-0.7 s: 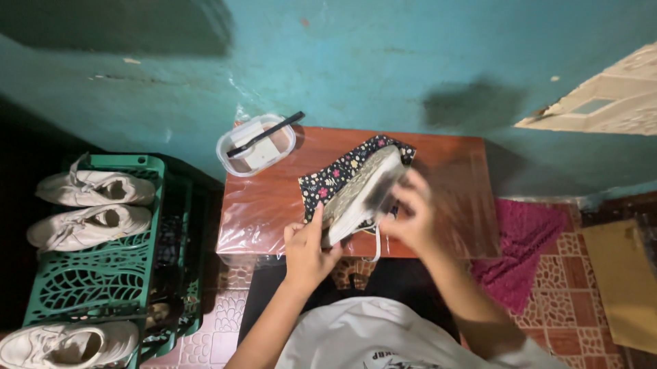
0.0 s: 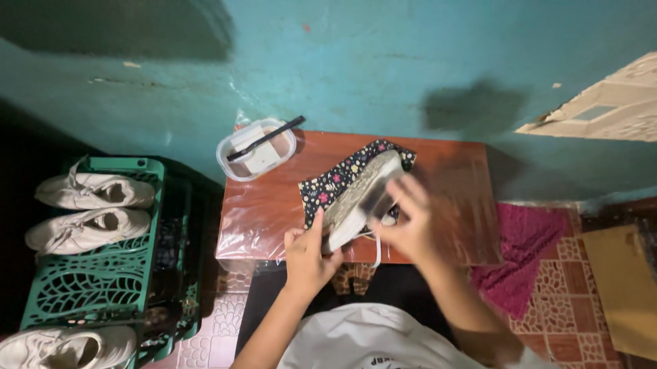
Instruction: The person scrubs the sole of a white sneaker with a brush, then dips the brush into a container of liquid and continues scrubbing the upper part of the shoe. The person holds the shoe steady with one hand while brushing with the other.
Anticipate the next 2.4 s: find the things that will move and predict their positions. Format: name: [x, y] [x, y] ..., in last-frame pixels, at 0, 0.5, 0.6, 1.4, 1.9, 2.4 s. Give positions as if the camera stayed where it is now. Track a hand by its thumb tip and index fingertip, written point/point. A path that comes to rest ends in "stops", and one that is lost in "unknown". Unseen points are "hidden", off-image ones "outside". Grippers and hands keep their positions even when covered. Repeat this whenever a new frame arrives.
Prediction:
dark scrubbing brush: [380, 198] [392, 183] [370, 214] [383, 193] [389, 186] [368, 217]
right hand: [369, 218]/[385, 183] [384, 205]/[406, 168] [363, 240]/[376, 195] [372, 215]/[389, 178] [381, 206]/[400, 169] [360, 241]/[375, 199]

